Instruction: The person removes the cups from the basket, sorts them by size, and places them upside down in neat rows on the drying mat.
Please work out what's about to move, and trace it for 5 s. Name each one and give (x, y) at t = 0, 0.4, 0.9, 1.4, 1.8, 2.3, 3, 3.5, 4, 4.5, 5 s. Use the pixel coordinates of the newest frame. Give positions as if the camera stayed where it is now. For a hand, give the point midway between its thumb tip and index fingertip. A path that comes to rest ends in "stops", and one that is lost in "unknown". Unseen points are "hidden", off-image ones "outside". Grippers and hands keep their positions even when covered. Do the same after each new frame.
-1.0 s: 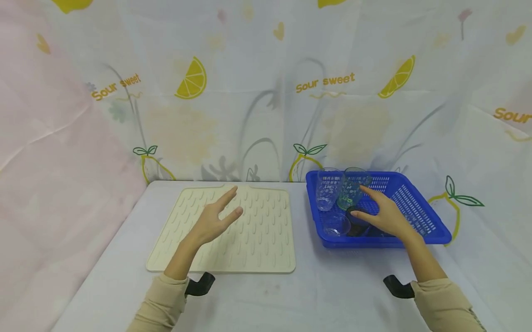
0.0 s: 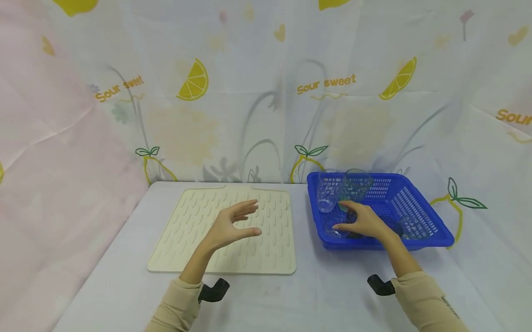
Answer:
short clear glass: (335, 228) (335, 228) (334, 225) (336, 214) (328, 208) (301, 213) (293, 216) (290, 222) (286, 223) (286, 225) (290, 220)
left hand: (254, 217) (256, 218) (259, 220) (259, 219) (266, 217) (281, 218) (285, 219) (284, 216) (283, 216) (283, 217) (277, 216)
right hand: (333, 215) (328, 217) (328, 225) (331, 211) (322, 201) (294, 206) (285, 211) (285, 212) (285, 217) (276, 235) (291, 230)

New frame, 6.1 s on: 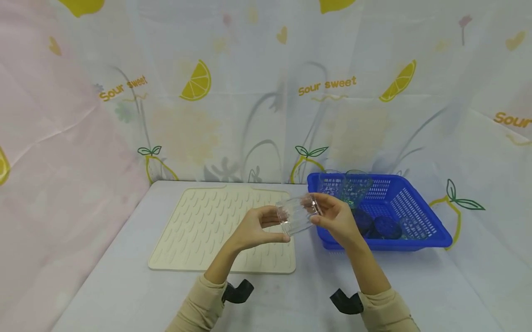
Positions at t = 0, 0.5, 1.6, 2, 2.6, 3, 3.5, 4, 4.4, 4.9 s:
short clear glass: (298, 214) (300, 205) (291, 201) (287, 200) (273, 196) (257, 190) (233, 188) (226, 191) (221, 195) (220, 199)
left hand: (284, 227) (262, 230) (156, 261) stops
right hand: (305, 207) (305, 197) (294, 192) (291, 191) (273, 187) (256, 181) (230, 181) (218, 186) (216, 188) (215, 193)

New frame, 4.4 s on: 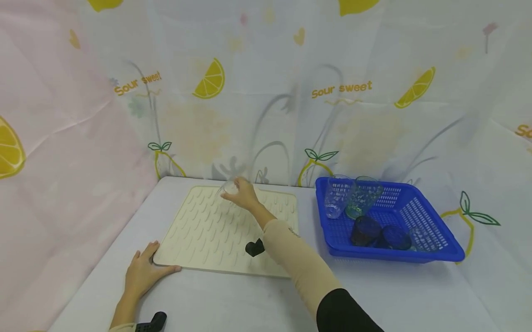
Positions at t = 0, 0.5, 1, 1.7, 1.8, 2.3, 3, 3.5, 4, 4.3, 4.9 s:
right hand: (223, 187) (222, 192) (218, 195) (219, 194) (219, 195) (221, 196) (230, 192) (246, 191) (261, 201) (271, 207) (295, 214)

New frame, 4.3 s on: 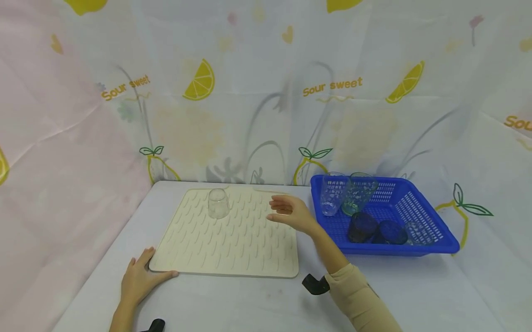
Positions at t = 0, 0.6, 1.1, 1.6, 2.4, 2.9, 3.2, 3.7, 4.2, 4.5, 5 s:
right hand: (266, 207) (290, 213) (312, 216) (330, 221) (352, 223) stops

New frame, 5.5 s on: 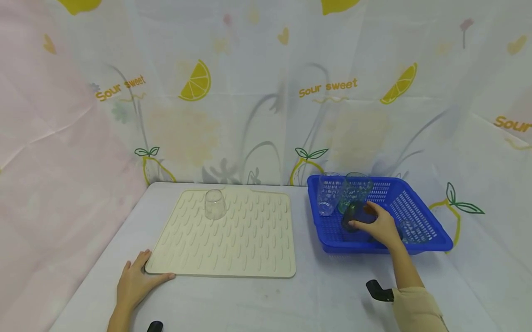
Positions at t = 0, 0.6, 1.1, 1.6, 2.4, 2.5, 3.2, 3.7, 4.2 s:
short amber glass: (356, 217) (356, 216) (348, 218) (334, 225) (314, 230) (311, 230) (297, 234) stops
left hand: (155, 266) (153, 264) (164, 253) (209, 240) (263, 230) (267, 228) (286, 229) stops
right hand: (356, 213) (357, 209) (346, 212) (331, 218) (309, 224) (306, 224) (293, 229) (292, 228) (287, 238)

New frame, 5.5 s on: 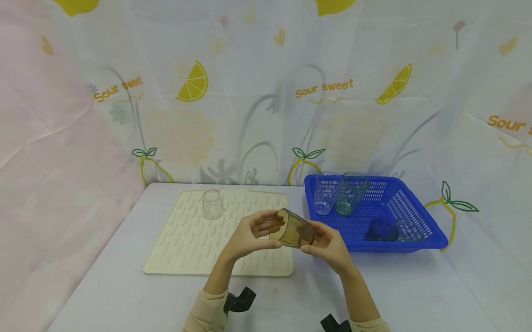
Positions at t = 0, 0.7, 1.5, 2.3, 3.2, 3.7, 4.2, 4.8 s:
short amber glass: (293, 229) (296, 231) (294, 230) (289, 227) (288, 227) (286, 226) (284, 222) (277, 215)
left hand: (276, 227) (278, 235) (272, 243) (205, 251) (145, 261) (145, 271) stops
right hand: (296, 237) (302, 227) (299, 223) (295, 220) (292, 221) (290, 218) (287, 215) (279, 209)

